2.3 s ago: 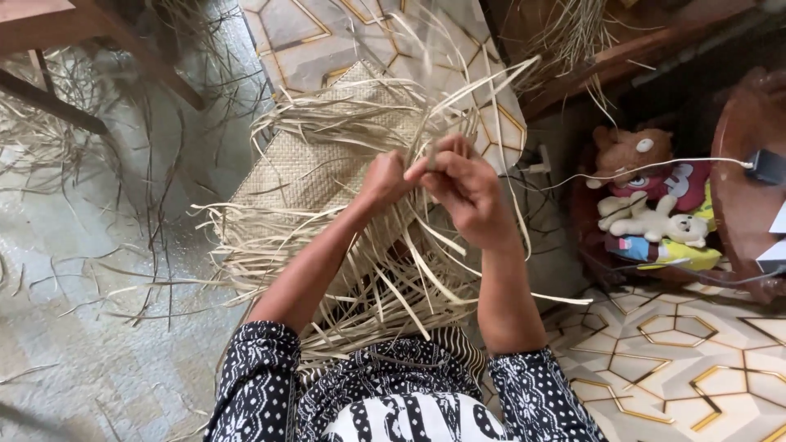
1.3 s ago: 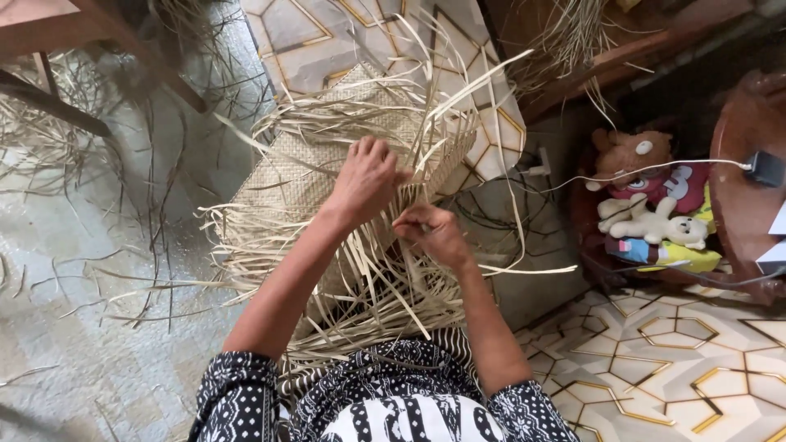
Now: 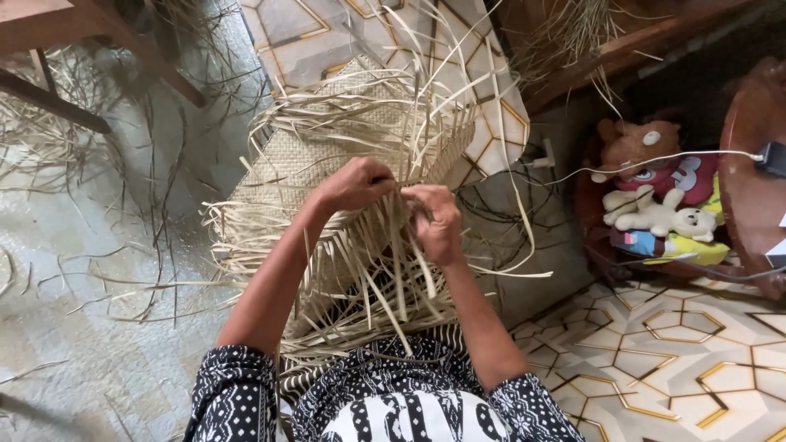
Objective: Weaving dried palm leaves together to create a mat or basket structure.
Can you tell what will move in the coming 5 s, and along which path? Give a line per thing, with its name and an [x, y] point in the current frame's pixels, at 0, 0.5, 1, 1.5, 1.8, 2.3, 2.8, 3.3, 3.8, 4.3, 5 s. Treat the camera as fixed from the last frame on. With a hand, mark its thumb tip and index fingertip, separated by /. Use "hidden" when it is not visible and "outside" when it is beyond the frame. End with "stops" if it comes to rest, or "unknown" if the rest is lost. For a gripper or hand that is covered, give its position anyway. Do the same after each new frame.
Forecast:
partly woven palm leaf basket: [344, 167] [343, 168] [367, 170] [377, 172] [381, 168] [382, 168] [379, 166] [360, 171] [354, 170] [350, 169] [340, 171]
left hand: [388, 188]/[386, 191] [405, 201]/[396, 203] [454, 220]/[449, 218] [437, 206]/[432, 207] [436, 207]/[434, 208] [441, 208]/[434, 210] [444, 204]/[437, 201] [418, 204]/[410, 210] [415, 202]/[405, 206] [409, 207]/[402, 206] [404, 202]/[402, 206]
right hand: [410, 202]/[405, 193] [413, 176]/[415, 173] [462, 191]/[463, 194] [455, 188]/[459, 188] [437, 221]/[441, 213] [457, 212]/[451, 217] [449, 199]/[458, 186] [452, 211]/[434, 217] [411, 212]/[416, 215] [440, 181]/[443, 177] [418, 209]/[423, 212]

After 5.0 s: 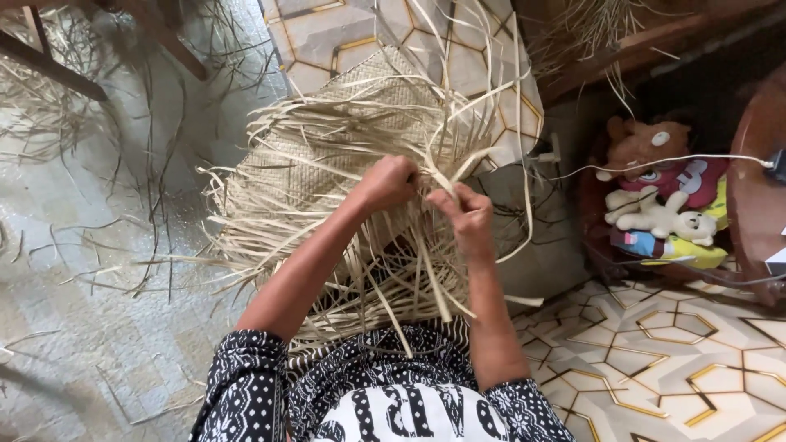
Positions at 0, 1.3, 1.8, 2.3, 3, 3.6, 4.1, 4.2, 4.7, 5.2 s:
left hand: [414, 191]/[412, 195] [417, 194]/[409, 191] [422, 190]/[411, 193] [426, 194]/[415, 197] [423, 189]/[418, 189] [428, 190]/[421, 185] [422, 179]/[417, 179] [425, 181]/[423, 181] [418, 177]/[415, 177] [426, 180]/[421, 179]
right hand: [431, 199]/[436, 203] [424, 176]/[430, 179] [426, 206]/[428, 214] [436, 180]/[444, 177] [436, 193]/[435, 200] [440, 179]/[448, 169] [424, 178]/[428, 172] [426, 168]/[433, 161] [435, 185]/[450, 167] [415, 249]/[430, 198]

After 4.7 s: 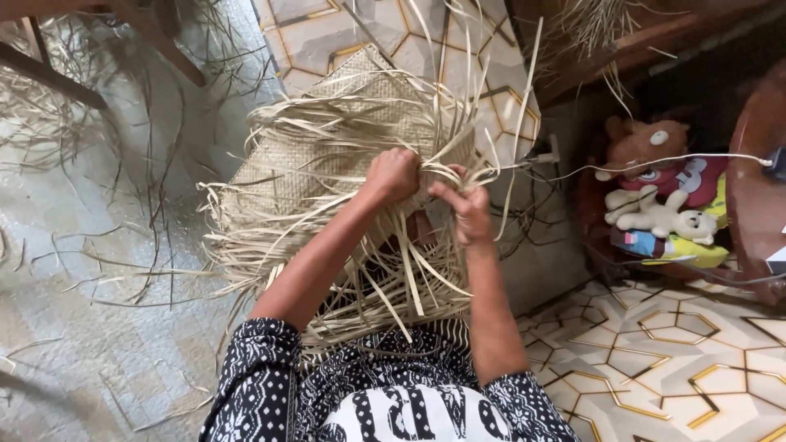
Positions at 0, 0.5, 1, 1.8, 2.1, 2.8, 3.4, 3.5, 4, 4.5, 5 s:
left hand: [415, 178]/[411, 179] [423, 182]/[417, 181] [399, 107]/[401, 108] [435, 220]/[428, 213] [426, 219]/[420, 207] [424, 229]/[427, 229] [418, 181]/[421, 174] [421, 183]/[422, 175] [348, 185]/[349, 193] [381, 178]/[379, 178] [381, 181]/[387, 187]
right hand: [430, 187]/[445, 168] [411, 250]/[426, 199] [430, 234]/[432, 237] [426, 233]/[426, 233] [459, 240]/[461, 235] [428, 173]/[415, 168] [421, 166]/[421, 170] [436, 176]/[431, 186] [428, 193]/[427, 198] [422, 167]/[422, 168] [392, 163]/[398, 161]

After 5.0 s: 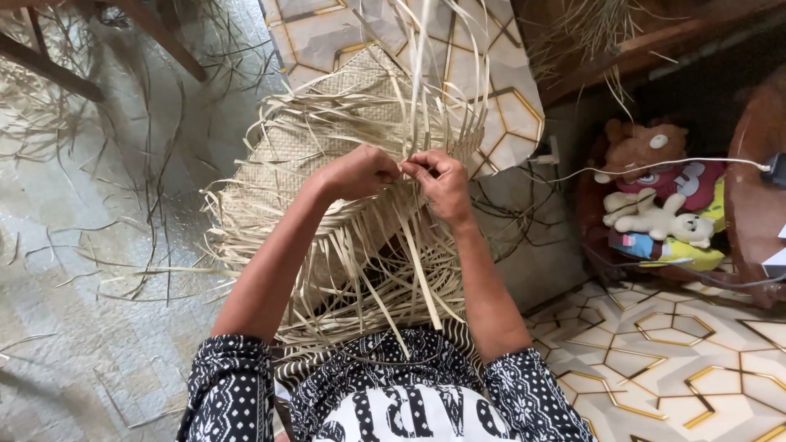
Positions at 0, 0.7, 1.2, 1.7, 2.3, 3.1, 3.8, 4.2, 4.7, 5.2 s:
left hand: [387, 183]/[393, 189] [394, 186]/[392, 189] [402, 186]/[400, 191] [404, 188]/[402, 187] [402, 193]/[396, 193] [407, 190]/[397, 194] [408, 185]/[400, 191] [407, 189]/[399, 187] [410, 181]/[398, 189] [414, 185]/[405, 186]
right hand: [400, 165]/[405, 163] [413, 194]/[405, 190] [417, 182]/[413, 181] [405, 180]/[406, 172] [424, 171]/[418, 167] [424, 193]/[423, 197] [422, 191]/[420, 191] [425, 175]/[426, 167] [411, 187]/[413, 182] [420, 198]/[417, 212]

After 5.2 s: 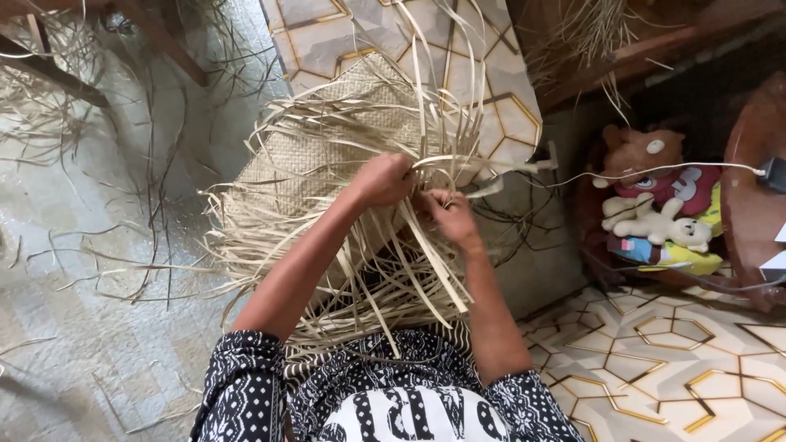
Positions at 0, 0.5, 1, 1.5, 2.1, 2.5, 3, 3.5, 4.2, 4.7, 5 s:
left hand: [413, 186]/[404, 188] [413, 190]/[403, 194] [415, 192]/[407, 191] [413, 192]/[411, 192] [420, 186]/[416, 190] [424, 184]/[414, 188] [420, 185]/[414, 188] [429, 188]/[419, 190] [421, 177]/[416, 175] stops
right hand: [419, 199]/[416, 213] [419, 199]/[415, 204] [431, 171]/[440, 163] [415, 203]/[418, 204] [434, 186]/[433, 181] [423, 174]/[428, 177] [430, 190]/[437, 202] [431, 174]/[433, 179] [425, 169]/[427, 184] [427, 195]/[427, 191] [462, 191]/[486, 171]

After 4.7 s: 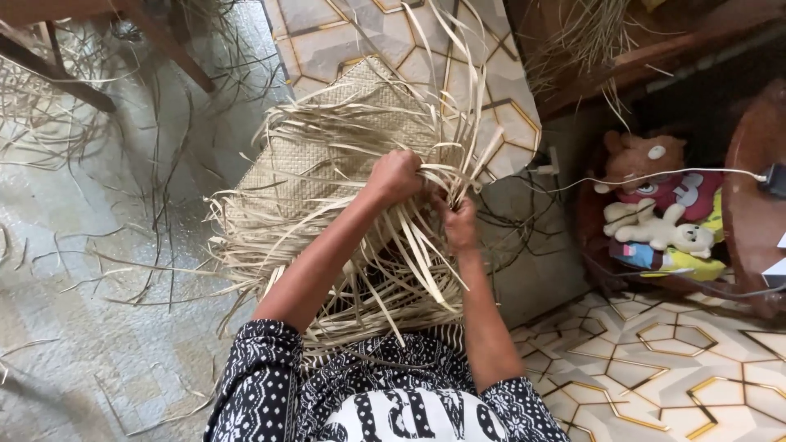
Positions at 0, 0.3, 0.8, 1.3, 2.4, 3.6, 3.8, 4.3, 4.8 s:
partly woven palm leaf basket: [346, 167] [345, 169] [346, 172] [346, 170] [342, 168] [366, 176] [354, 177] stops
left hand: [418, 184]/[415, 184] [420, 184]/[417, 182] [424, 187]/[421, 182] [433, 190]/[431, 189] [430, 177]/[425, 179] [424, 183]/[409, 201] [420, 197]/[408, 200] [418, 190]/[410, 192] [444, 198]/[423, 177]
right hand: [427, 198]/[427, 194] [461, 193]/[484, 174] [429, 228]/[434, 216] [509, 275]/[507, 258] [457, 230]/[447, 259] [495, 226]/[501, 218] [489, 203]/[483, 192] [446, 179]/[439, 173] [438, 182]/[439, 181]

